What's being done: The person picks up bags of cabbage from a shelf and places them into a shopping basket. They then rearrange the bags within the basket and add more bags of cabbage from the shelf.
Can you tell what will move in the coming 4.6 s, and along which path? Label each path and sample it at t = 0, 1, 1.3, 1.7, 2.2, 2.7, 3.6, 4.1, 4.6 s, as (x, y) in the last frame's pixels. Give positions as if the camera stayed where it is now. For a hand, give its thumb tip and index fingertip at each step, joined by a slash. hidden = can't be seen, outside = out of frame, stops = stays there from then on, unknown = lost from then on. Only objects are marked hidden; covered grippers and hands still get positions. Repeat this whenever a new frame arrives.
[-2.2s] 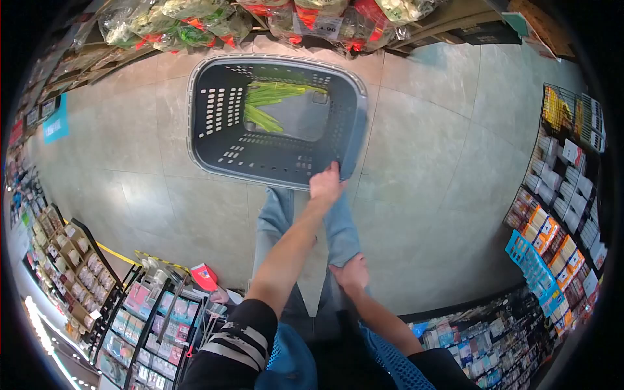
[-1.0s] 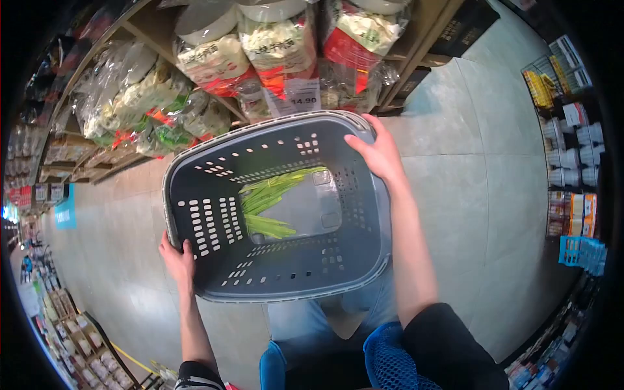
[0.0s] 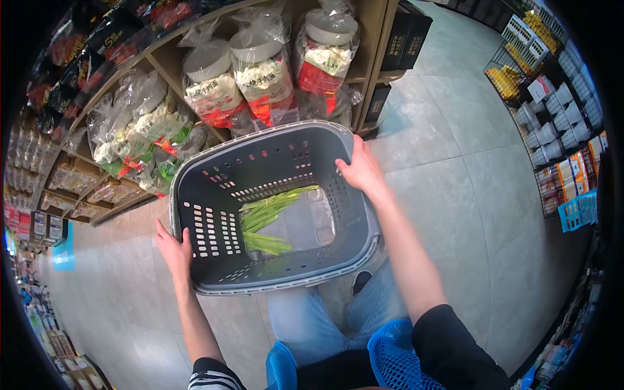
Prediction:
gray plastic shopping basket: (276, 212) (312, 204) (311, 202) (314, 206) (296, 214) (290, 208) (288, 209) (299, 210) (293, 215)
red-label clear food bag with bowl: (324, 56) (327, 56) (327, 55) (346, 64) (332, 94) (295, 209) (318, 218) stops
red-label clear food bag with bowl: (263, 74) (263, 74) (263, 74) (263, 74) (263, 74) (263, 74) (263, 74) (268, 73) (281, 82)
left hand: (180, 230)/(156, 218) (335, 31)/(325, 29) (339, 18)/(332, 13) (345, 33)/(342, 21) outside/(269, 2) (282, 179)/(284, 172) (251, 37)/(240, 30) (275, 27)/(283, 26) (250, 16)/(241, 16)
right hand: (340, 161)/(357, 137) (349, 162)/(361, 146) (348, 161)/(361, 144) (347, 163)/(360, 145) (347, 164)/(359, 148) (344, 166)/(357, 150) (344, 170)/(358, 154) stops

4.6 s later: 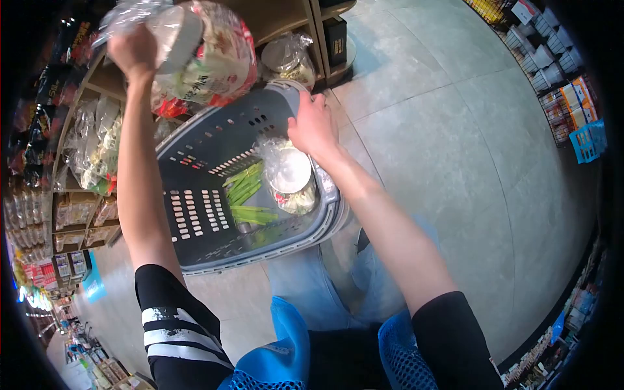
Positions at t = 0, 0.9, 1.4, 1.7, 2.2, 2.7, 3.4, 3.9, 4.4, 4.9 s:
red-label clear food bag with bowl: (200, 57) (219, 181) (222, 188) (243, 194) (250, 199) stops
red-label clear food bag with bowl: (148, 77) (148, 77) (148, 77) (148, 77) (148, 77) (163, 81) (158, 86) (159, 193) (199, 201) (202, 202)
left hand: (141, 17)/(135, 22) (174, 168)/(176, 160) (182, 172)/(185, 167) (227, 179)/(226, 170) (244, 196)/(244, 183) (140, 45)/(138, 53) (111, 74)/(114, 89) (116, 196)/(107, 188) (169, 204)/(168, 191) (191, 199)/(180, 189)

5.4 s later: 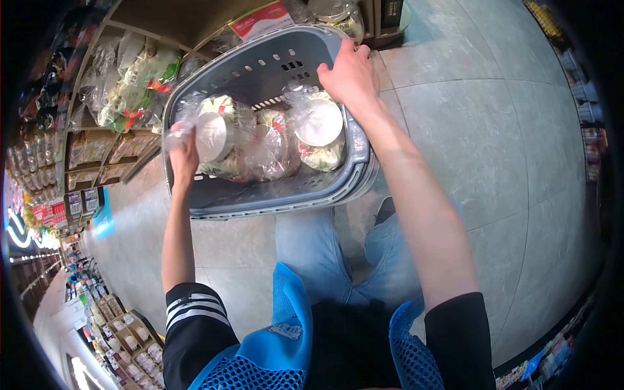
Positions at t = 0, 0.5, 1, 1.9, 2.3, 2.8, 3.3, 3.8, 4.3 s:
red-label clear food bag with bowl: (273, 146) (255, 149) (262, 150) (270, 141) stops
red-label clear food bag with bowl: (220, 136) (209, 148) (208, 155) (231, 147) stops
left hand: (190, 128)/(187, 124) (177, 157)/(172, 149) (176, 155)/(174, 146) (233, 157)/(228, 136) (227, 66)/(234, 62) (248, 28)/(246, 25) (137, 65)/(129, 61) (127, 42)/(120, 44) (135, 36)/(128, 44)
right hand: (327, 67)/(349, 50) (266, 146)/(262, 126) (263, 149)/(261, 147) (256, 193)/(250, 186) (266, 233)/(257, 228) (291, 207)/(285, 189) (289, 211)/(286, 193) stops

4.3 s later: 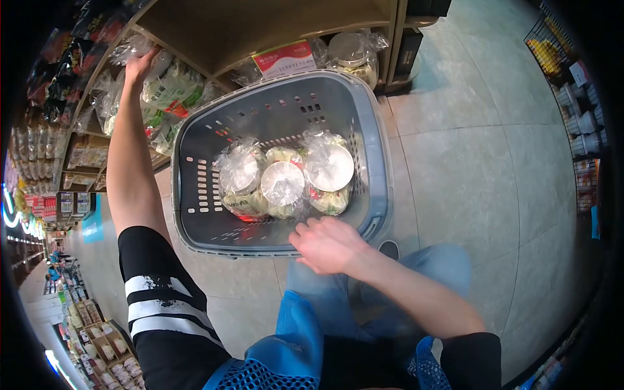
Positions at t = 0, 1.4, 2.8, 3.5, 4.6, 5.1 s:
green-label clear food bag with bowl: (171, 84) (288, 144) (306, 162) stops
green-label clear food bag with bowl: (134, 107) (134, 107) (143, 105) (143, 106) (119, 131) (216, 179)
left hand: (160, 48)/(150, 55) (242, 138)/(234, 122) (125, 84)/(107, 100) (123, 78)/(119, 94) (40, 157)/(47, 151) (117, 181)/(127, 170)

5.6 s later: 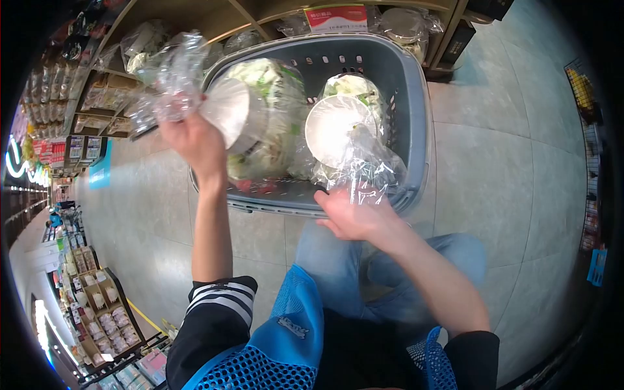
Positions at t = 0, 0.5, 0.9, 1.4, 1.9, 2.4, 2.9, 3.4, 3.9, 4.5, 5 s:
gray plastic shopping basket: (308, 125) (306, 124) (302, 125) (304, 125) (301, 123) (299, 118) (308, 111) (308, 114) (315, 112) (334, 106) (323, 113)
green-label clear food bag with bowl: (252, 117) (285, 126) (279, 125) stops
green-label clear food bag with bowl: (144, 47) (144, 47) (144, 47) (144, 47) (144, 47) (144, 47) (162, 32) (171, 26) (208, 13) (193, 25) (152, 47)
left hand: (184, 95)/(189, 87) (282, 91)/(282, 90) (273, 118)/(273, 92) (201, 128)/(188, 117) (195, 139)/(183, 131) (153, 59)/(139, 64) (160, 51)/(128, 65) (167, 51)/(150, 53) (205, 36)/(187, 19) (226, 6)/outside (102, 60)/(101, 58)
right hand: (325, 219)/(333, 202) (320, 216)/(327, 203) (322, 219)/(327, 201) (319, 220)/(325, 203) (316, 213)/(326, 200) (321, 208)/(327, 194) (318, 212)/(326, 196) (327, 210)/(329, 193) (327, 207)/(332, 194) (329, 188)/(331, 193) (322, 193)/(331, 201)

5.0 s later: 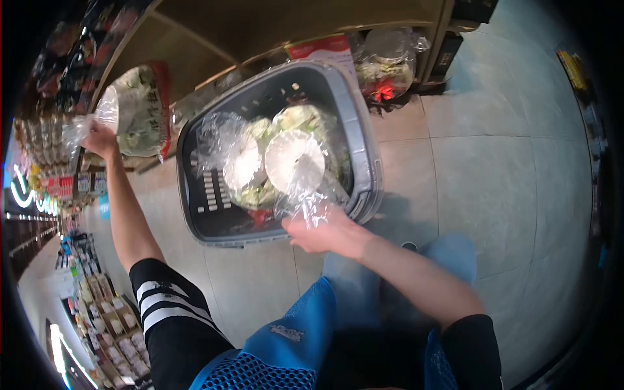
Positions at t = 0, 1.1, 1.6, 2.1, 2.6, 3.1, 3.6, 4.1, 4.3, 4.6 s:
gray plastic shopping basket: (279, 156) (258, 168) (251, 175) (249, 178) (258, 169) (261, 165) (241, 166) (234, 170) (228, 177) (224, 182)
green-label clear food bag with bowl: (132, 112) (214, 166) stops
left hand: (94, 121)/(93, 118) (187, 163)/(185, 159) (186, 166)/(180, 161) (188, 210)/(172, 207) (196, 208)/(182, 209) (199, 207)/(183, 207) (197, 208)/(182, 208) (202, 214)/(189, 212) (195, 217)/(184, 218) (189, 223)/(179, 224)
right hand: (284, 231)/(296, 235) (298, 237)/(295, 221) (298, 240)/(293, 225) (290, 245)/(288, 226) (301, 245)/(295, 216) (289, 240)/(288, 214) (285, 238)/(289, 213) (274, 236)/(288, 204) (260, 228)/(274, 197) (255, 224)/(271, 192)

